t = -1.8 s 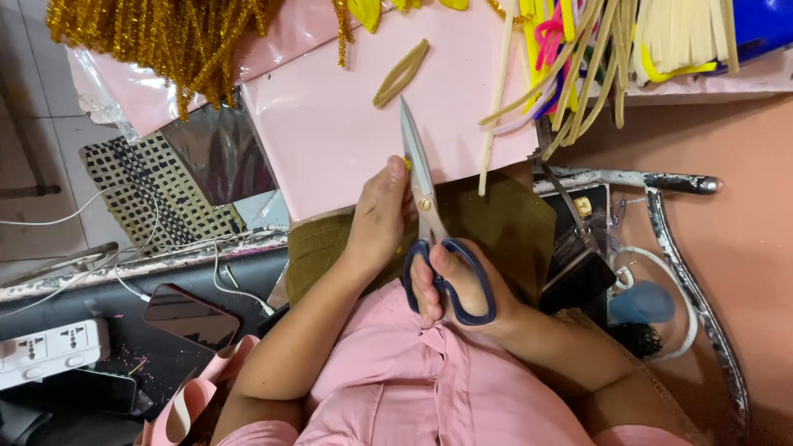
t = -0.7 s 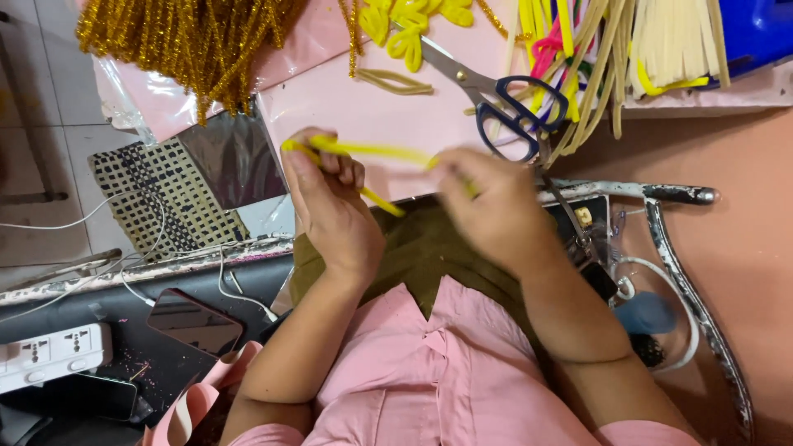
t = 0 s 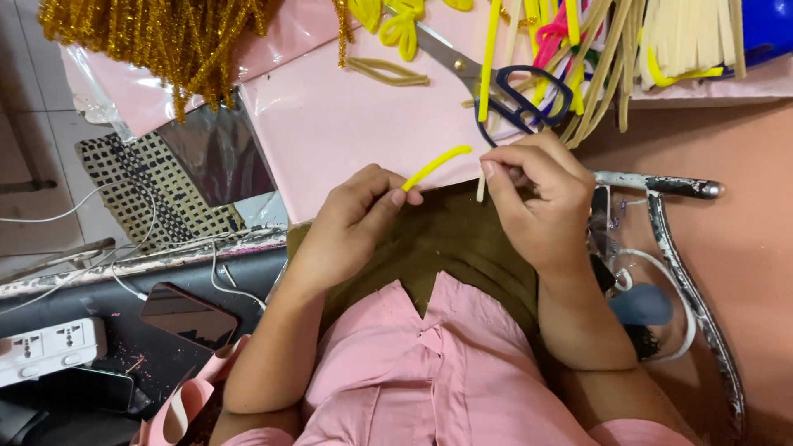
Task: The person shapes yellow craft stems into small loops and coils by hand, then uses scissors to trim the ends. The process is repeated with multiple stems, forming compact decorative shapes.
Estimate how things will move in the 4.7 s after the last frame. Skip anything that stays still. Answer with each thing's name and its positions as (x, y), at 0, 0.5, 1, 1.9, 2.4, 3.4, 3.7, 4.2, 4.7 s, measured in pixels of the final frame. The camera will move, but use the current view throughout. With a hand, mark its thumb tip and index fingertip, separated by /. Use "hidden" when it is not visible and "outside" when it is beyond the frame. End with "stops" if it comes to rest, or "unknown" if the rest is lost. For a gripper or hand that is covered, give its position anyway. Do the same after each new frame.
yellow pipe cleaner: (419, 175) (424, 191) (431, 173) (427, 174) (417, 209) (422, 218) (423, 210) (439, 214) (450, 214)
left hand: (401, 190)/(417, 200) (404, 193)/(419, 203) (411, 203)/(421, 200) (436, 208)/(429, 198) (401, 189)/(420, 175) (408, 214)/(412, 191) (411, 223)/(419, 213) (433, 211)/(432, 202) (438, 218)/(440, 207)
right hand: (488, 159)/(483, 158) (465, 191)/(446, 189) (477, 186)/(472, 174) (433, 210)/(434, 200) (436, 236)/(450, 221) (456, 215)/(445, 210) (487, 181)/(479, 183) (438, 212)/(443, 196) (446, 206)/(450, 194)

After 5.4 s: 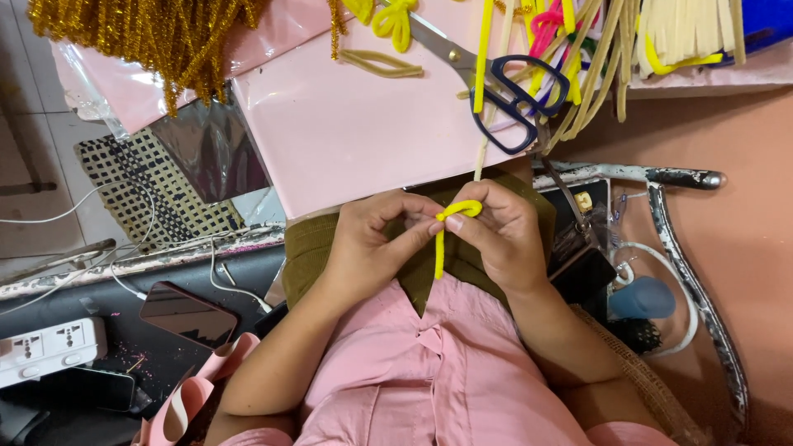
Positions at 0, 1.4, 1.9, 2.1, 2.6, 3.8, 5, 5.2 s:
yellow pipe cleaner: (446, 221) (447, 237) (444, 243) (433, 251) (450, 226) (451, 242) (434, 196) (433, 210)
left hand: (443, 224)/(442, 212) (438, 233)/(437, 229) (436, 234)/(429, 239) (427, 231)/(424, 242) (430, 227)/(435, 222) (428, 230)/(442, 226) (428, 204)/(429, 214) (425, 218)/(426, 232)
right hand: (448, 216)/(449, 209) (449, 229)/(451, 234) (440, 237)/(447, 237) (448, 223)/(440, 239) (457, 229)/(443, 232) (457, 227)/(452, 227) (446, 212)/(442, 228) (444, 224)/(441, 233)

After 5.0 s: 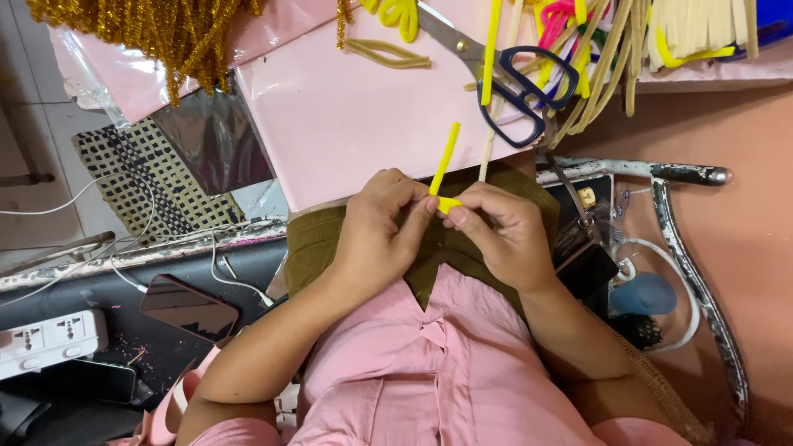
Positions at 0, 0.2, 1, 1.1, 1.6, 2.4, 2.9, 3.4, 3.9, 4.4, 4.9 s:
yellow pipe cleaner: (440, 190) (439, 203) (426, 213) (429, 209) (442, 214) (439, 198) (440, 204) (431, 217) (433, 231) (419, 229) (418, 241)
left hand: (433, 198)/(434, 207) (430, 211)/(431, 226) (410, 222)/(416, 227) (415, 216)/(422, 217) (431, 215)/(430, 215) (429, 202)/(426, 198) (428, 208)/(429, 207) (417, 221)/(417, 218) (418, 233)/(419, 230) (409, 220)/(411, 220) (404, 226)/(408, 231)
right hand: (452, 206)/(447, 222) (450, 218)/(446, 227) (463, 192)/(459, 189) (459, 194)/(453, 191) (448, 203)/(446, 194) (442, 191)/(443, 180) (443, 198)/(444, 187) (443, 199)/(448, 216) (440, 230)/(430, 224) (428, 217)/(423, 219) (420, 216)/(430, 220)

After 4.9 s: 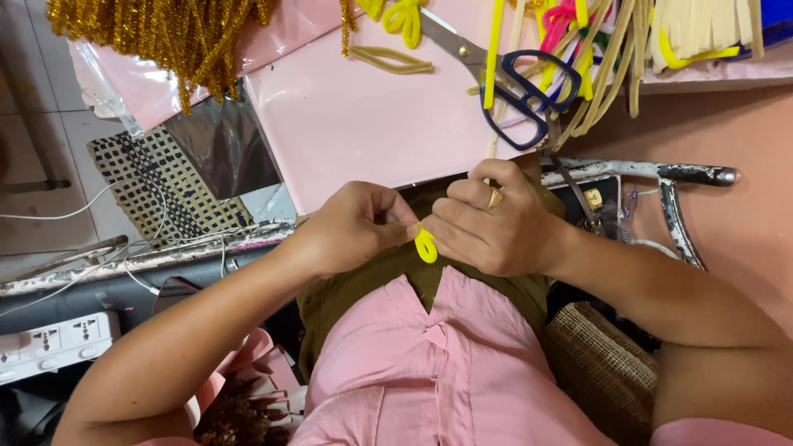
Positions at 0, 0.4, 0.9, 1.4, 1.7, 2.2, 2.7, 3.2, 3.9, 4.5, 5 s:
yellow pipe cleaner: (425, 243) (433, 249) (433, 249) (432, 246) (428, 243) (442, 222) (423, 237) (427, 221) (420, 225) (427, 216) (426, 218)
left hand: (411, 228)/(416, 233) (425, 239)/(427, 237) (428, 242)/(429, 236) (428, 241)/(425, 235) (422, 238)/(421, 236) (418, 230)/(423, 228) (415, 229)/(418, 232) (414, 215)/(410, 217) (421, 204)/(423, 213) stops
right hand: (427, 218)/(437, 222) (442, 230)/(448, 237) (447, 238)/(448, 252) (441, 238)/(445, 243) (440, 227)/(440, 230) (433, 222)/(437, 227) (432, 215)/(433, 224) (425, 217)/(421, 217) (429, 227)/(433, 242) (428, 221)/(428, 197) (431, 221)/(435, 211)

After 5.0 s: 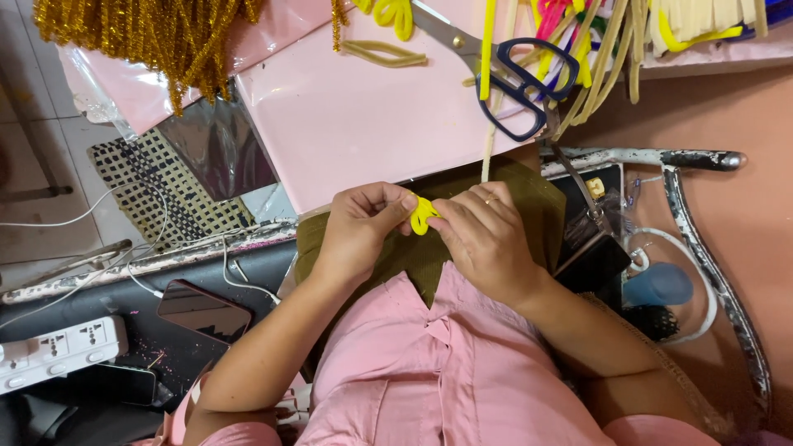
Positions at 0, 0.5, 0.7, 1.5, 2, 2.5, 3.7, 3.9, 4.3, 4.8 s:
yellow pipe cleaner: (423, 214) (426, 200) (431, 206) (431, 211) (433, 212) (433, 227) (424, 199) (423, 206) (426, 209) outside
left hand: (415, 199)/(419, 205) (409, 196)/(413, 195) (428, 222)/(429, 216) (430, 221)/(435, 222) (435, 227)/(434, 227) (429, 225)/(424, 230) (422, 211)/(420, 214) (421, 217)/(418, 221) (428, 224)/(423, 231) (392, 96)/outside
right hand: (428, 217)/(431, 207) (417, 236)/(436, 177) (449, 215)/(441, 200) (442, 218)/(437, 216) (429, 212)/(426, 212) (428, 215)/(429, 225) (444, 194)/(432, 201) (439, 196)/(432, 206) (441, 198)/(422, 200) (493, 136)/(502, 125)

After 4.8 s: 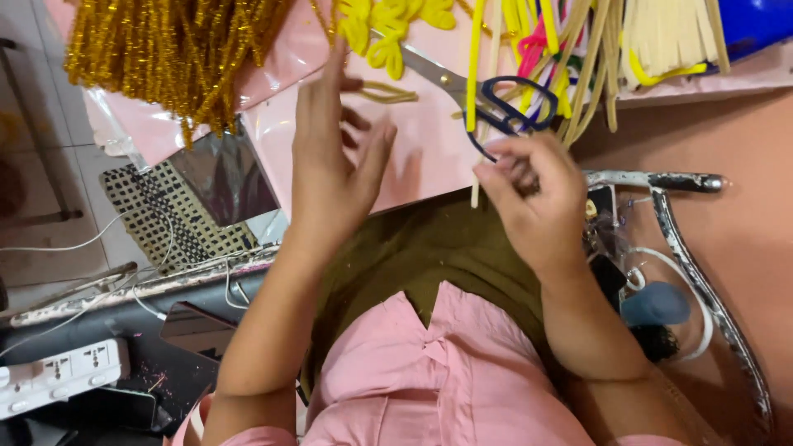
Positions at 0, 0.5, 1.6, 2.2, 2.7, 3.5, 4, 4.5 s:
yellow pipe cleaner: (475, 64) (477, 78) (432, 187) (419, 227) (418, 238) (422, 242) (417, 230) (438, 240)
left hand: (388, 126)/(335, 41) (399, 193)/(403, 169) (425, 206)/(422, 201) (411, 211)/(417, 208) (410, 221)/(414, 202) (422, 216)/(423, 208) (411, 229)/(418, 218) (430, 235)/(433, 219)
right hand: (482, 163)/(490, 153) (496, 150)/(512, 159) (437, 230)/(436, 246) (434, 263)/(434, 282) (435, 271)/(438, 288) (425, 252)/(415, 249) (455, 239)/(452, 240) (453, 222)/(453, 213)

